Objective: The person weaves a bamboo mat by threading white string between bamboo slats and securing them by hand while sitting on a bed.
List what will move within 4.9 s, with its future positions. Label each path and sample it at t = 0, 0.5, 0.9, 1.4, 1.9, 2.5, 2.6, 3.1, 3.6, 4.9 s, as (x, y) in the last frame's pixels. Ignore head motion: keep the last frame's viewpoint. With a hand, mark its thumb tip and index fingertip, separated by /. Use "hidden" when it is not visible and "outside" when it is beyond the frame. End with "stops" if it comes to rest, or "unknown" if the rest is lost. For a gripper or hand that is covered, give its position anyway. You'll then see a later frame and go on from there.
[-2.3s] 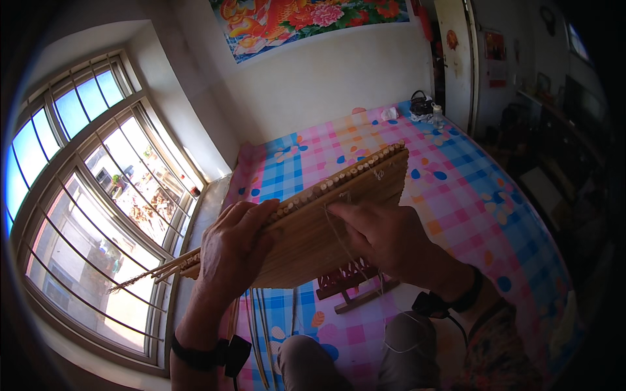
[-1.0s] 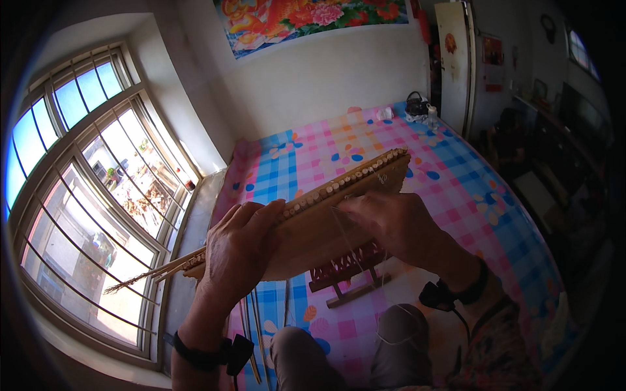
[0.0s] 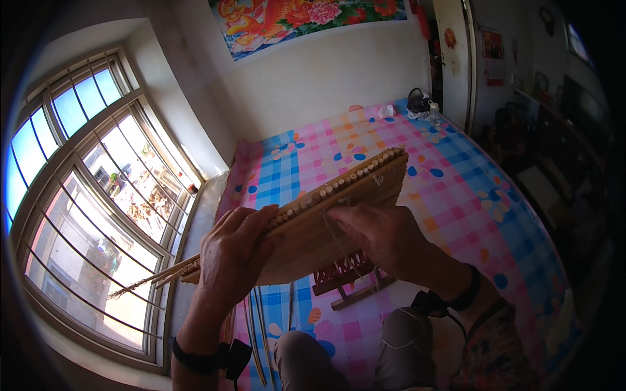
bamboo slat mat: (306, 233) (308, 238) (309, 240) (307, 238) (310, 239) (312, 247) (318, 246) (334, 264) (341, 260) (336, 266)
white string with needle: (337, 242) (342, 250) (343, 254) (341, 249) (343, 252) (353, 274) (356, 277) (365, 295) (371, 295) (370, 304)
left hand: (274, 240)/(272, 209) (276, 250)/(277, 219) (278, 255)/(278, 221) (273, 254)/(274, 219) (278, 256)/(280, 221) (293, 273)/(291, 242) (299, 278)/(294, 247) (306, 301)/(306, 269) (312, 300)/(315, 265) (313, 314)/(317, 284)
right hand: (340, 231)/(334, 214) (345, 238)/(340, 223) (348, 245)/(342, 226) (345, 242)/(339, 222) (351, 245)/(344, 225) (363, 268)/(354, 251) (366, 274)/(359, 257) (386, 301)/(377, 287) (391, 296)/(385, 282) (387, 305)/(377, 296)

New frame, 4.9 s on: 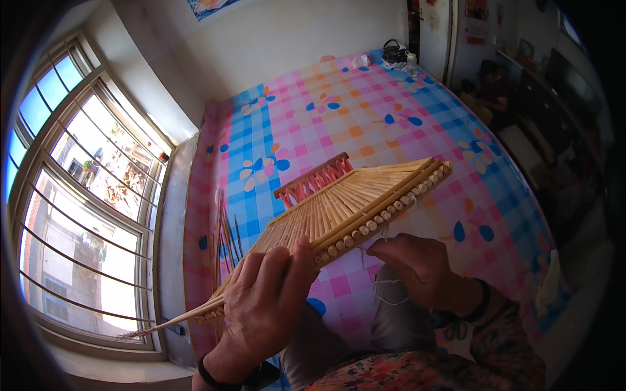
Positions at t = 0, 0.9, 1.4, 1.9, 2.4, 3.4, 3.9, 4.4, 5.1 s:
bamboo slat mat: (321, 215) (317, 223) (325, 228) (323, 219) (319, 217) (315, 218) (315, 217) (313, 220) (316, 243)
white string with needle: (363, 256) (373, 286) (379, 291) (379, 286) (371, 263) (369, 259) (363, 261) (360, 261) (379, 295)
left hand: (301, 273)/(302, 238) (311, 280)/(308, 255) (320, 284)/(317, 262) (318, 280)/(314, 247) (316, 275)/(312, 239) (321, 271)/(314, 238) (319, 277)/(318, 246) (317, 278)/(313, 245) (334, 314)/(320, 298)
right hand: (381, 257)/(371, 247) (374, 264)/(361, 250) (376, 272)/(386, 260) (375, 256)/(388, 258) (383, 260)/(389, 254) (384, 256)/(393, 253) (372, 257)/(366, 242) (372, 258)/(361, 245) (377, 285)/(372, 276)

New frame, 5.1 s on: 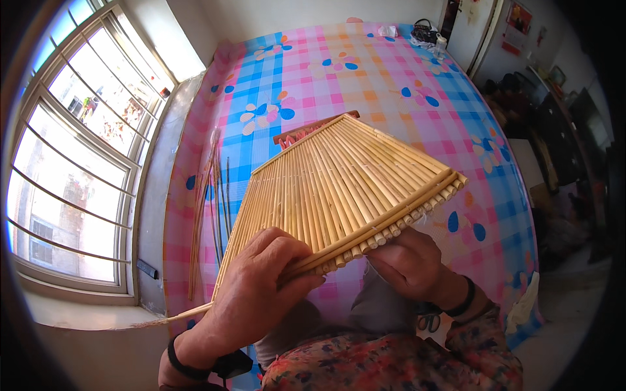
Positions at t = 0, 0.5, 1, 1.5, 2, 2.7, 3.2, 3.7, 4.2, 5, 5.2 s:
bamboo slat mat: (311, 194) (310, 220) (308, 219) (303, 203) (301, 202) (300, 197) (294, 190) (297, 173) (289, 165) (286, 171) (283, 173)
white string with needle: (370, 268) hidden hidden hidden hidden (378, 233) (364, 269) (368, 260) (346, 223) (346, 224) (340, 226)
left hand: (317, 281)/(304, 259) (316, 299)/(312, 281) (306, 292)/(312, 274) (300, 273)/(298, 251) (300, 273)/(299, 248) (301, 262)/(300, 235) (302, 256)/(300, 224) (292, 239)/(297, 199) (292, 230)/(285, 193) (287, 240)/(283, 205) (282, 243)/(280, 210)
right hand: (369, 256)/(368, 244) (368, 278)/(370, 270) (364, 282)/(361, 270) (355, 263)/(353, 255) (359, 263)/(352, 249) (356, 245)/(356, 234) (357, 236)/(358, 226) (360, 213)/(370, 213) (360, 209)/(361, 202) (370, 229)/(352, 212) (366, 231)/(346, 212)

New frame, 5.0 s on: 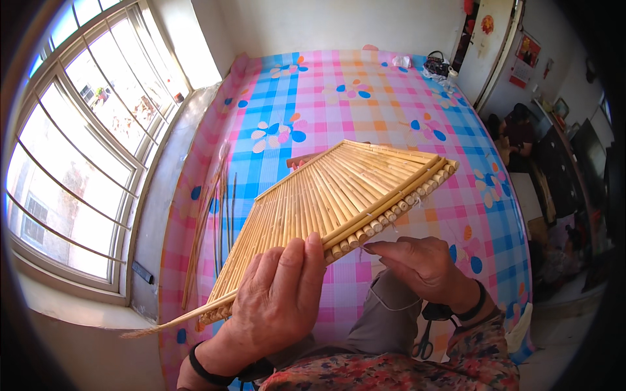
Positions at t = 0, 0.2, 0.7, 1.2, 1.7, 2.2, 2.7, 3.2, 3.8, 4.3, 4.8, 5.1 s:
bamboo slat mat: (313, 201) (310, 203) (307, 210) (307, 219) (311, 217) (310, 210) (316, 204) (316, 200) stops
white string with needle: (362, 255) (357, 257) (367, 284) (368, 291) (363, 280) (357, 268) (359, 257) (354, 254) (356, 256) (358, 254) (357, 254) (366, 253)
left hand: (306, 267)/(309, 235) (302, 269)/(305, 238) (304, 278)/(305, 251) (313, 286)/(313, 263) (311, 285)/(310, 263) (308, 274)/(310, 246) (304, 267)/(312, 237) (301, 261)/(308, 229) (303, 261)/(311, 229) (304, 259)/(311, 229) (305, 257)/(312, 226) (296, 254)/(308, 222)
right hand: (382, 261)/(370, 244) (379, 262)/(365, 244) (373, 272)/(359, 252) (372, 281)/(358, 268) (365, 276)/(366, 265) (363, 265)/(364, 250) (367, 257)/(371, 253) (361, 252)/(356, 235) (368, 258)/(355, 234) (362, 249)/(356, 232) (367, 255)/(355, 233) (365, 238)/(358, 220)

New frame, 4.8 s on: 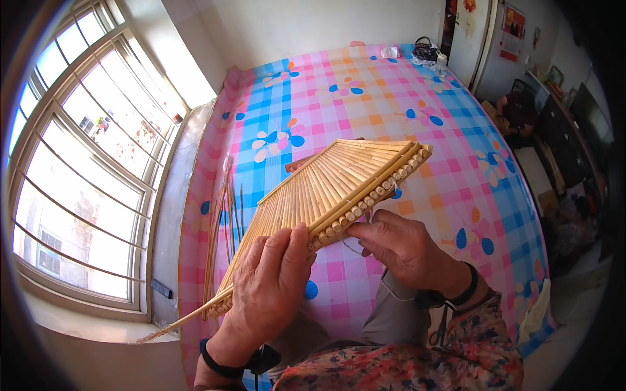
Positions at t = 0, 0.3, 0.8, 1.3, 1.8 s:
bamboo slat mat: (307, 197) (307, 196) (307, 194) (304, 198) (306, 214)
white string with needle: (350, 247) (358, 246) (352, 243) (351, 246) (373, 277)
left hand: (302, 255)/(303, 225) (294, 253)/(298, 222) (294, 251)/(296, 219) (303, 256)/(303, 228) (322, 274)/(314, 250)
right hand: (361, 248)/(345, 227) (357, 231)/(346, 215) (357, 239)/(340, 219) (357, 241)/(346, 228) (382, 266)/(366, 250)

